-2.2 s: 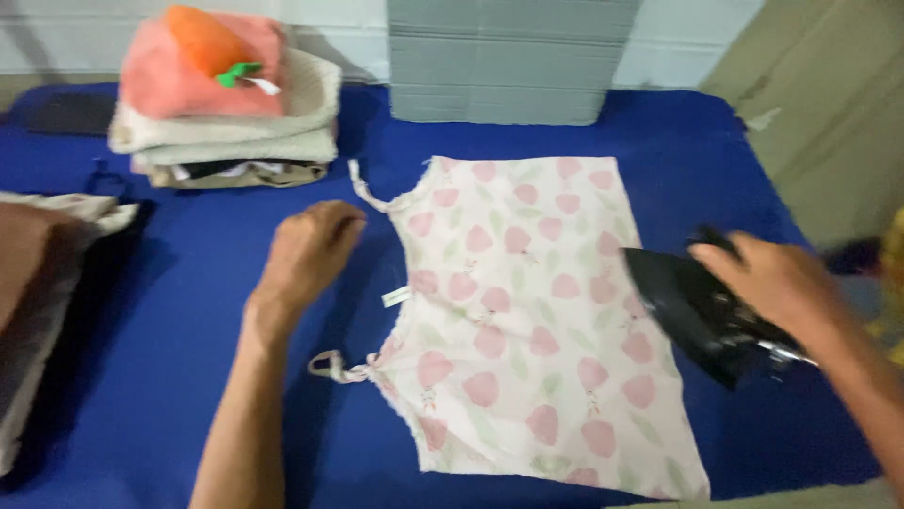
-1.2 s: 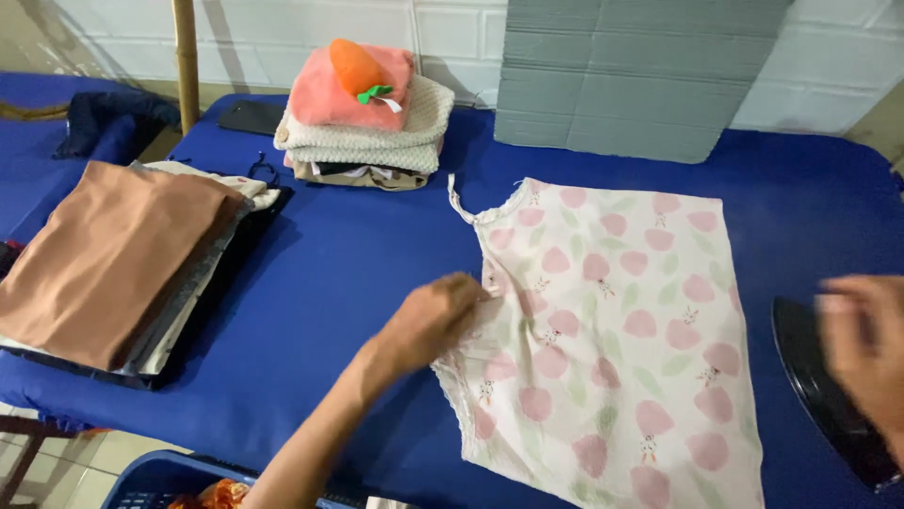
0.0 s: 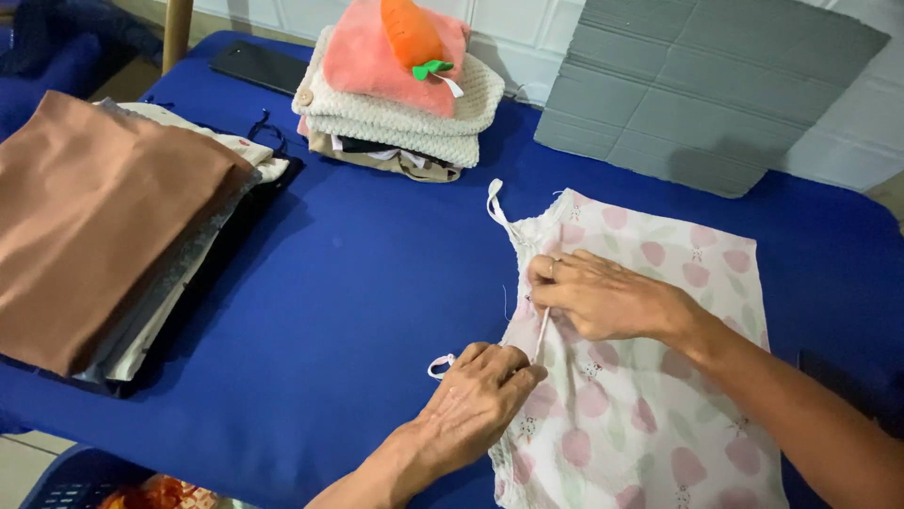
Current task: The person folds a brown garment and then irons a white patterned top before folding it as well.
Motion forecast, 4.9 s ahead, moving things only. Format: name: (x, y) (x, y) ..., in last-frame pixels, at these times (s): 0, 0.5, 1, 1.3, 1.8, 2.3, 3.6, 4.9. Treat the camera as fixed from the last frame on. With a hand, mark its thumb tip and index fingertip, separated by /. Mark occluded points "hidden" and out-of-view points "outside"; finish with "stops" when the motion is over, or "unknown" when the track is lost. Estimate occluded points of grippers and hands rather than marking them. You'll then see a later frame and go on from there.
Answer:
black steam iron with yellow hose: (850, 396) (852, 424) (853, 442) (849, 442) (639, 365) (551, 362) outside outside
left hand: (516, 379)/(540, 367) (517, 381)/(509, 363) (563, 326)/(559, 275) (561, 305)/(553, 252) (410, 235)/(412, 204) (397, 226)/(400, 202) (409, 243)/(408, 223) unknown
right hand: (575, 298)/(558, 318) (686, 303)/(665, 267) outside outside (651, 331)/(665, 329) (523, 320)/(562, 324) outside/(845, 486) outside

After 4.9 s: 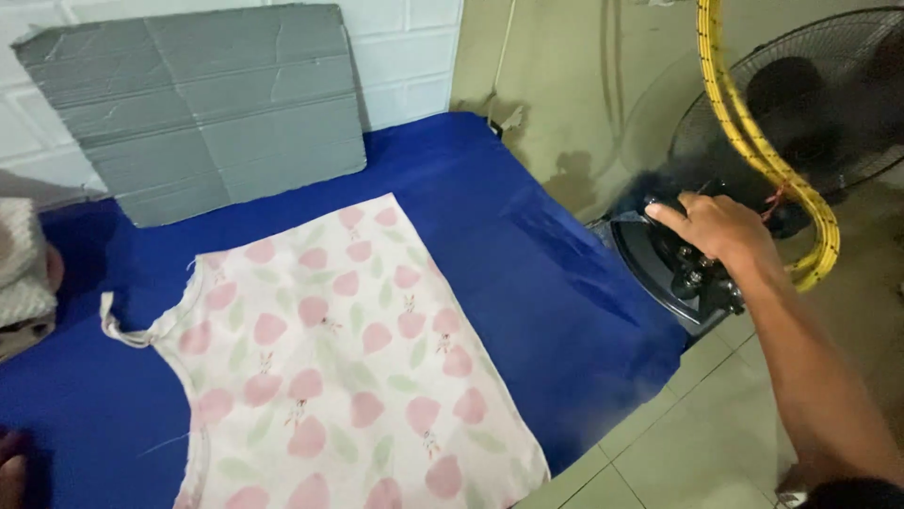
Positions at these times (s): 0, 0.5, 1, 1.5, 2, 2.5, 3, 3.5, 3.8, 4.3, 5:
white camisole top with pink fruit pattern: (339, 379) (339, 379) (339, 379) (345, 372) (328, 345) (337, 333) (339, 328) (321, 329) (326, 328) stops
black steam iron with yellow hose: (678, 263) (666, 245) hidden hidden hidden hidden hidden hidden hidden hidden hidden
right hand: (652, 204)/(685, 218) (657, 192)/(677, 216) (585, 332)/(574, 293) (542, 423)/(523, 417) (455, 313)/(461, 315) (446, 306)/(459, 300) (446, 294)/(460, 288) (416, 366)/(391, 330) (401, 396)/(369, 350) (378, 233)/(362, 216) (396, 225)/(390, 219)

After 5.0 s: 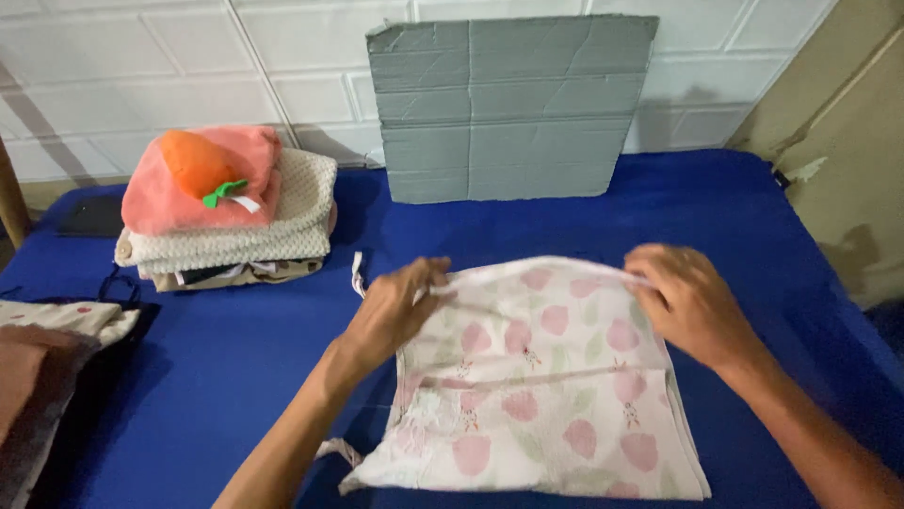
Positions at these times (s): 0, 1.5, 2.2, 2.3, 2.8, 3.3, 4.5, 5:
white camisole top with pink fruit pattern: (534, 375) (534, 399) (538, 398) (538, 399) (472, 398) (445, 398) (453, 403) (487, 328)
left hand: (451, 298)/(436, 284) (506, 384)/(503, 333) (524, 441)/(523, 372) (525, 440)/(523, 372) (504, 436)/(517, 381) (364, 315)/(385, 293) (449, 313)/(441, 307) (397, 307)/(392, 280)
right hand: (634, 283)/(630, 275) (584, 369)/(572, 325) (647, 366)/(663, 352) (650, 356)/(659, 343) (455, 339)/(461, 306) (400, 371)/(400, 336) (511, 469)/(552, 457) (581, 300)/(571, 269)

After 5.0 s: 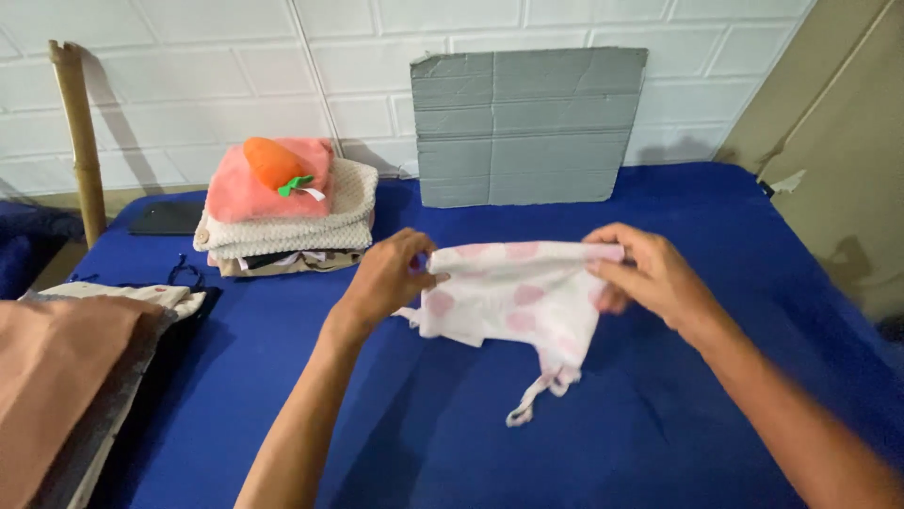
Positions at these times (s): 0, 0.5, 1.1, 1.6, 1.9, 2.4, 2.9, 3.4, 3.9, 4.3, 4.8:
white camisole top with pink fruit pattern: (516, 294) (532, 325) (538, 367) (540, 365) (539, 364) (541, 366) (540, 359) (534, 361) (537, 362) (539, 363) (547, 406)
left hand: (434, 283)/(431, 259) (450, 337)/(459, 320) (472, 332)/(448, 334) (464, 327)/(454, 270) (488, 325)/(476, 280) (467, 325)/(451, 308) (471, 311)/(463, 264) (472, 305)/(458, 256) (478, 301)/(474, 285) (487, 294)/(487, 278) (487, 372)/(496, 382)
right hand: (595, 267)/(586, 244) (610, 368)/(599, 338) (592, 321)/(610, 324) (600, 320)/(610, 281) (582, 328)/(578, 281) (621, 306)/(617, 292) (608, 304)/(619, 272) (595, 308)/(590, 267) (601, 309)/(603, 300) (600, 305)/(595, 295) (634, 401)/(622, 398)

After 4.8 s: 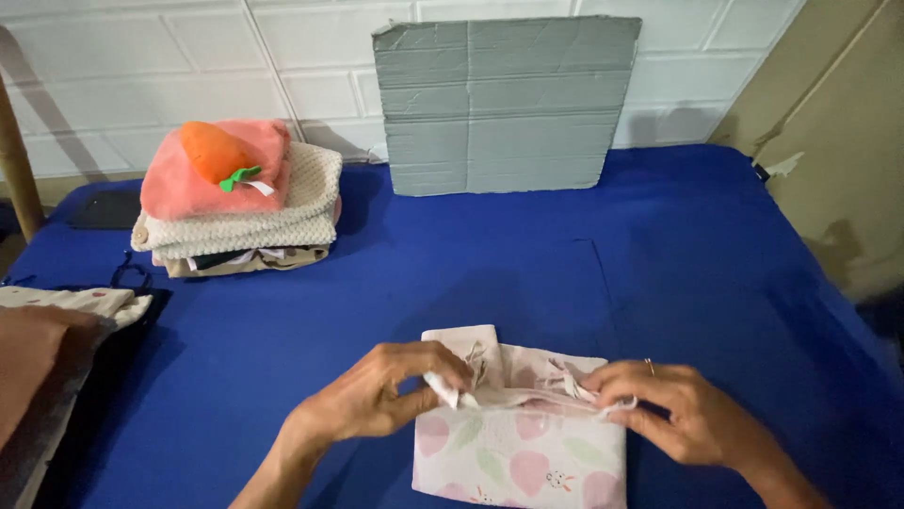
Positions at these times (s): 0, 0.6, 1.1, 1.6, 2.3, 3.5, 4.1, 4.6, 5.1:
white camisole top with pink fruit pattern: (520, 424) (522, 411) (522, 414) (527, 418) (521, 421) (499, 405) (507, 404) (513, 419) (514, 428)
left hand: (451, 392)/(463, 402) (456, 331)/(455, 281) (488, 395)/(484, 333) (439, 480)/(448, 446) (435, 463)/(416, 394) (489, 487)/(519, 443) (497, 463)/(521, 446) outside outside
right hand: (614, 413)/(601, 410) (576, 332)/(572, 308) (555, 403)/(539, 349) (458, 324)/(423, 318) (464, 343)/(457, 342) (492, 334)/(506, 334) (509, 347)/(495, 354) (499, 340)/(502, 339) (526, 331)/(518, 322)

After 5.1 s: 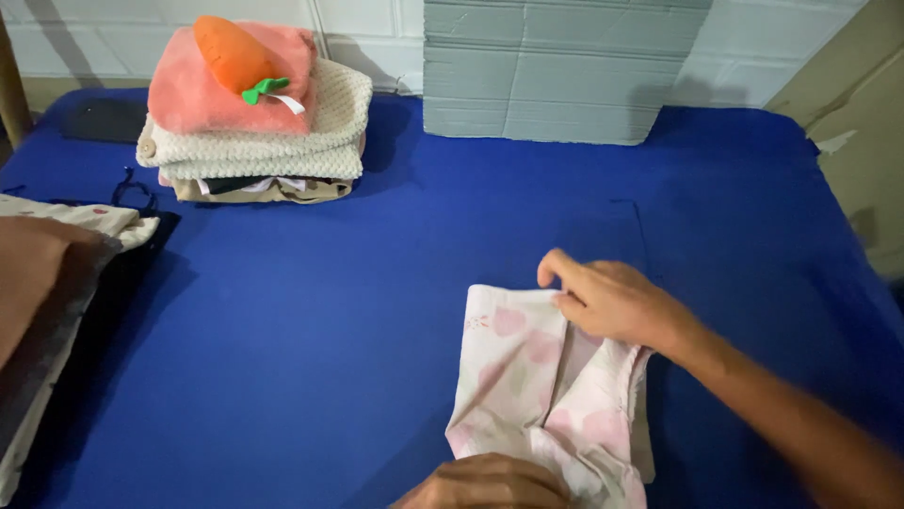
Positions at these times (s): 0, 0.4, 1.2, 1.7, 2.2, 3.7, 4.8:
white camisole top with pink fruit pattern: (551, 396) (555, 383) (564, 383) (561, 376) stops
left hand: (517, 496)/(568, 506) (504, 351)/(494, 275) (528, 385)/(521, 307) (579, 462)/(614, 422) (581, 489)/(626, 439) (489, 272)/(493, 248) (484, 315)/(486, 255)
right hand: (559, 296)/(550, 287) (561, 301)/(573, 311) (659, 300)/(650, 313) (642, 325)/(621, 306) (627, 300)/(614, 270) (648, 291)/(641, 283) outside

